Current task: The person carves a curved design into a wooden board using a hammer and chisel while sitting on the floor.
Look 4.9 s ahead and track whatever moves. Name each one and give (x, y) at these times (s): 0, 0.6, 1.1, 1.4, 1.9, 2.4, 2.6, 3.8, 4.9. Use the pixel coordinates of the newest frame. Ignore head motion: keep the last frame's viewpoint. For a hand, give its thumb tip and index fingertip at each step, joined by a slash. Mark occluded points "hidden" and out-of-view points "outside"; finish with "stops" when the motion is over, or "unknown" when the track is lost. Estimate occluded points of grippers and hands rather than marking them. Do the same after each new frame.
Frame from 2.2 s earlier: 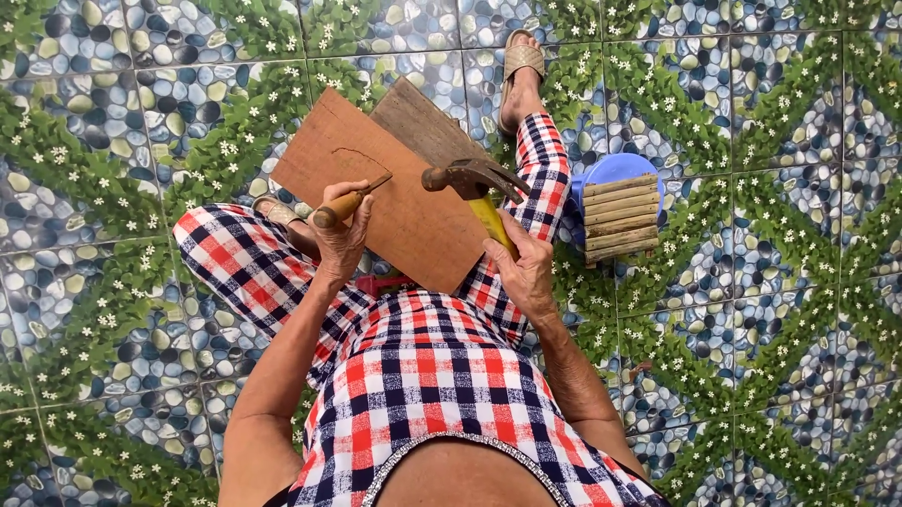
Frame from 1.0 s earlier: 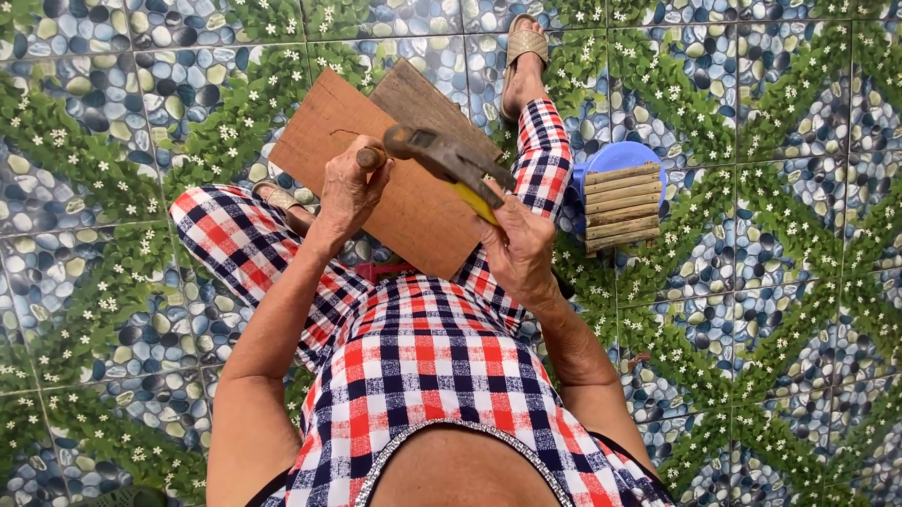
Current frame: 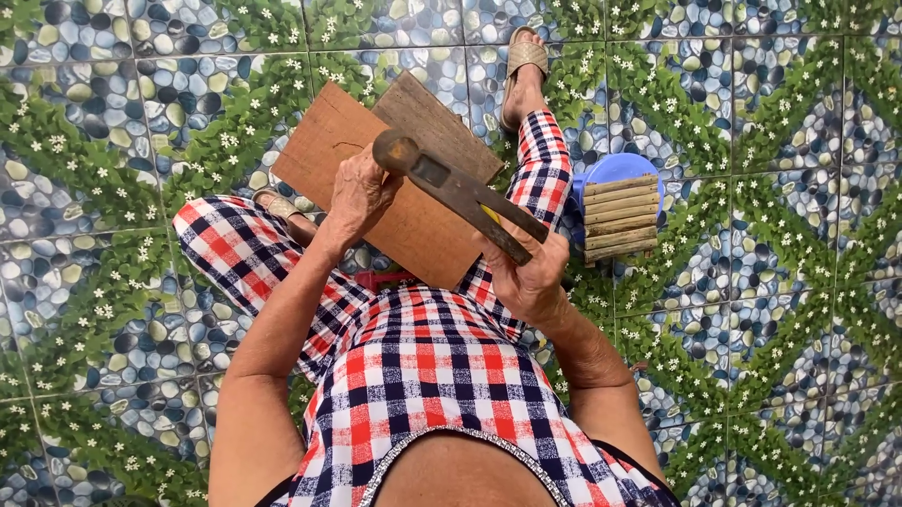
claw hammer with yellow and black handle: (483, 208) (497, 210) (481, 240) (476, 244) (479, 242) (477, 240) (480, 238) (485, 221) (488, 219)
wooden-handled chisel: (368, 168) (351, 173) (319, 178) (303, 175) (291, 188) (296, 171) (312, 161) (256, 183) (247, 170)
left hand: (399, 168)/(393, 169) (377, 169)/(371, 173) (345, 173)/(333, 170) (342, 166)/(325, 173) (318, 175)/(308, 181) (329, 166)/(311, 167) (347, 155)/(330, 156) (294, 166)/(271, 171) (291, 163)/(271, 163)
right hand: (481, 240)/(486, 215) (489, 234)/(489, 213) (473, 258)/(473, 246) (470, 263)/(469, 254) (468, 261)/(473, 254) (467, 264)/(476, 255) (473, 258)/(485, 251) (478, 245)/(492, 236) (488, 230)/(492, 230)

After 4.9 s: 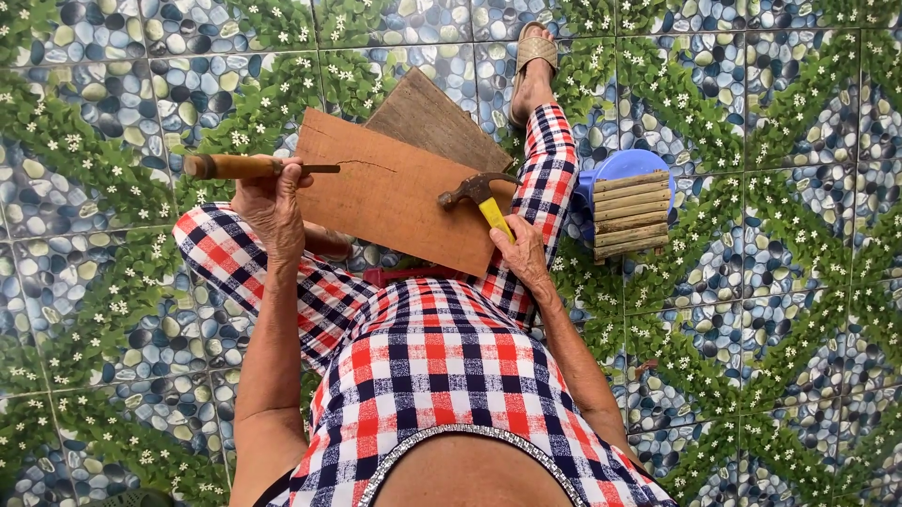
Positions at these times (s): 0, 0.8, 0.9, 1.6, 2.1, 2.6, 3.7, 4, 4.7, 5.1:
wooden-handled chisel: (254, 166) (332, 167) (338, 166) (351, 158) (356, 159) (346, 156) (359, 165) stops
left hand: (297, 160)/(277, 159) (362, 165)/(350, 165) (367, 164)/(355, 165) (372, 163)/(365, 168) (376, 163)/(370, 166) (368, 157)/(360, 158) (381, 164)/(371, 167) stops

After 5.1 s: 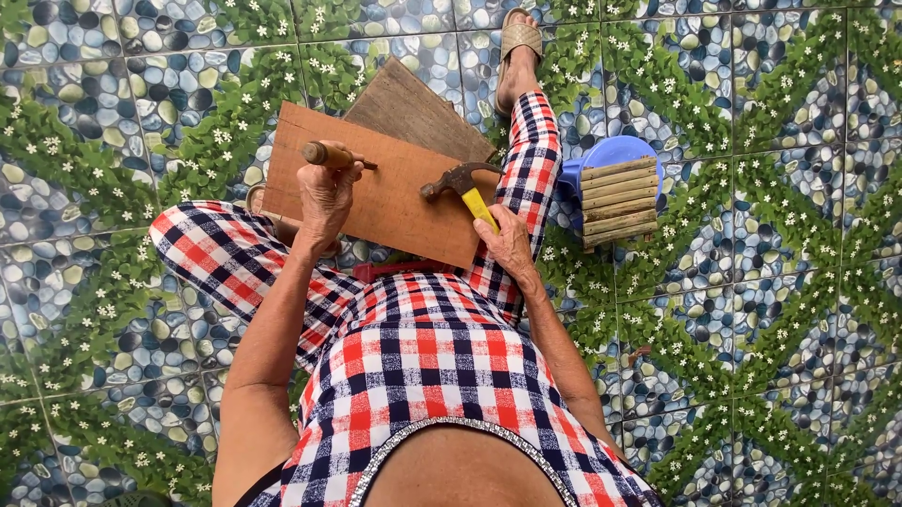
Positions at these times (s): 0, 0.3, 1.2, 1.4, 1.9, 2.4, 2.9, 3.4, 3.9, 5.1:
claw hammer with yellow and black handle: (476, 206) (477, 205) (477, 205) (476, 204) (477, 205) (477, 205) (476, 205) (476, 205) (477, 204) (421, 159)
wooden-handled chisel: (333, 158) (333, 157) (311, 168) (292, 162) (289, 160) (292, 159) (293, 157) (309, 141) (337, 130) (348, 145)
left hand: (360, 158)/(349, 162) (359, 159)/(349, 165) (340, 163)/(327, 163) (320, 155)/(310, 157) (313, 156)/(315, 158) (316, 155)/(320, 157) (320, 154)/(326, 157) (336, 144)/(335, 149) (359, 144)/(348, 145) (361, 155)/(351, 159)
right hand: (479, 219)/(484, 217) (480, 219)/(484, 217) (478, 220)/(484, 218) (478, 221)/(484, 219) (480, 219)/(485, 217) (480, 218)/(484, 217) (480, 219)/(485, 218) (480, 220)/(485, 218) (479, 218)/(484, 217) (425, 175)/(425, 144)

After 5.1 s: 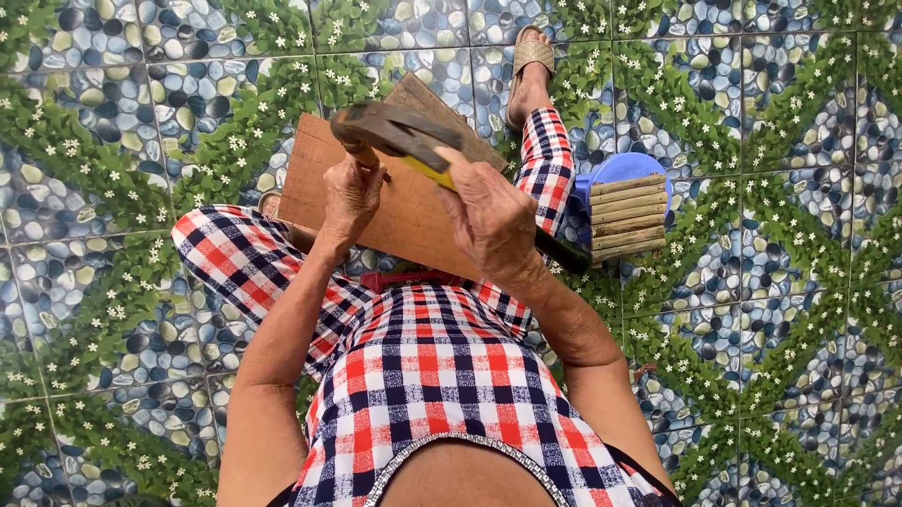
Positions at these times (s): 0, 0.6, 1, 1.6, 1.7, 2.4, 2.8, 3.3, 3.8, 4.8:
claw hammer with yellow and black handle: (440, 172) (422, 163) (420, 158) (410, 158) (417, 155) (455, 157) (487, 192) (472, 233) (476, 195) (426, 197)
wooden-handled chisel: (364, 155) (363, 158) (364, 161) (364, 161) (362, 159) (362, 166) (363, 166) (363, 170) (366, 168) (360, 192)
left hand: (376, 165)/(367, 169) (377, 168)/(370, 174) (377, 167)/(371, 172) (378, 167)/(372, 171) (378, 166)/(371, 170) (376, 172)/(370, 175) (377, 173)/(370, 179) (378, 175)/(371, 184) (376, 174)/(371, 187) (376, 189)/(373, 198)
right hand: (443, 187)/(444, 157) (428, 180)/(421, 146) (421, 177)/(420, 142) (411, 161)/(417, 130) (419, 171)/(417, 142) (463, 178)/(457, 150) (493, 207)/(495, 191) (475, 249)/(474, 226) (484, 212)/(481, 189) (436, 210)/(427, 186)

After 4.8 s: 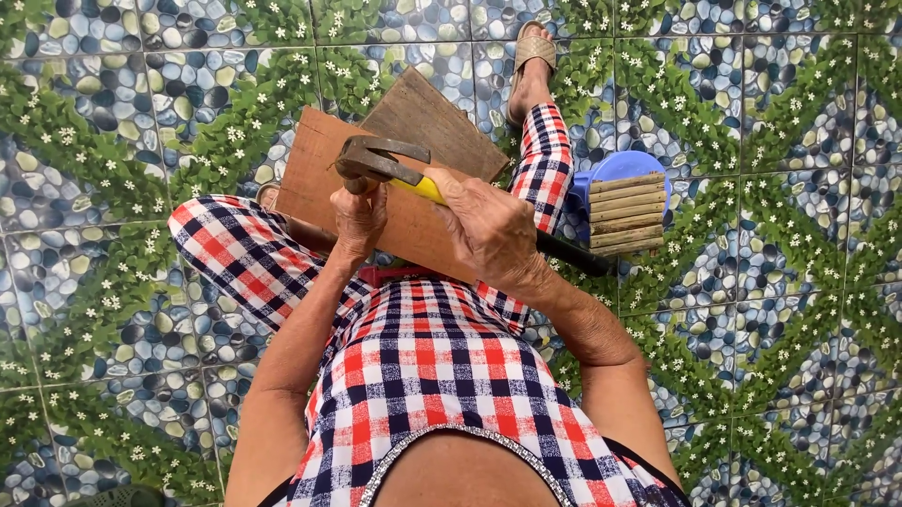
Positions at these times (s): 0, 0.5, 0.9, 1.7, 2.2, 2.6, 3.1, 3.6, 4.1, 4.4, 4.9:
claw hammer with yellow and black handle: (430, 190) (426, 211) (452, 197) (528, 234) (511, 236) (508, 225) (541, 217) stops
wooden-handled chisel: (362, 184) (365, 205) (378, 177) (274, 169) (262, 162) (261, 144) (261, 149) (301, 144) (324, 144) (328, 144) (333, 145)
reddish-brown wooden board: (395, 197) (395, 197) (395, 197) (395, 197) (396, 194) (397, 185) (396, 175) stops
left hand: (378, 182)/(375, 191) (386, 191)/(385, 196) (392, 174)/(396, 180) (303, 152)/(296, 158) (289, 148)/(282, 145) (291, 130)/(281, 135) (285, 139)/(281, 145) (336, 140)/(322, 141) (355, 141)/(341, 141) (359, 143)/(347, 147) (361, 145)/(352, 146)
right hand: (440, 204)/(431, 180) (435, 222)/(429, 197) (468, 206)/(460, 187) (504, 250)/(518, 249) (492, 248)/(503, 241) (490, 237)/(500, 232) (516, 221)/(527, 231) (539, 212)/(525, 223) stops

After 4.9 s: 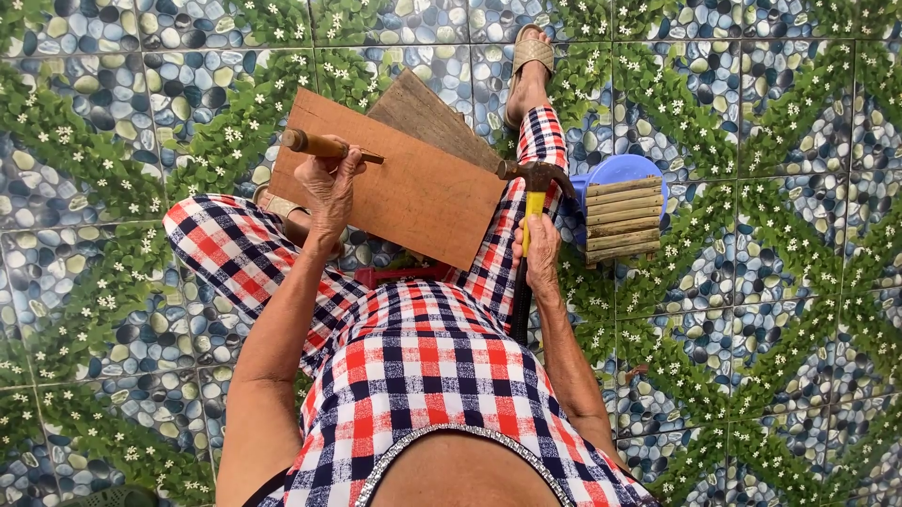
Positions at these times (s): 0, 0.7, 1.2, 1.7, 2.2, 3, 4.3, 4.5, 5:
claw hammer with yellow and black handle: (533, 215) (534, 215) (533, 215) (533, 215) (533, 215) (533, 213) (493, 162) (463, 148) (427, 147)
wooden-handled chisel: (327, 146) (332, 149) (353, 150) (354, 142) (350, 146) (353, 146) (357, 141) stops
left hand: (355, 146)/(346, 147) (359, 148)/(350, 147) (368, 152)/(359, 157) (371, 147)/(360, 157) (368, 149)/(358, 157) (372, 149)/(362, 158) stops
right hand: (533, 213)/(520, 224) (533, 214)/(520, 225) (532, 214)/(520, 225) (532, 213)/(519, 224) (532, 213)/(519, 225) (532, 213)/(519, 225) (495, 181)/(494, 162) (473, 167)/(469, 136) (434, 167)/(432, 127)

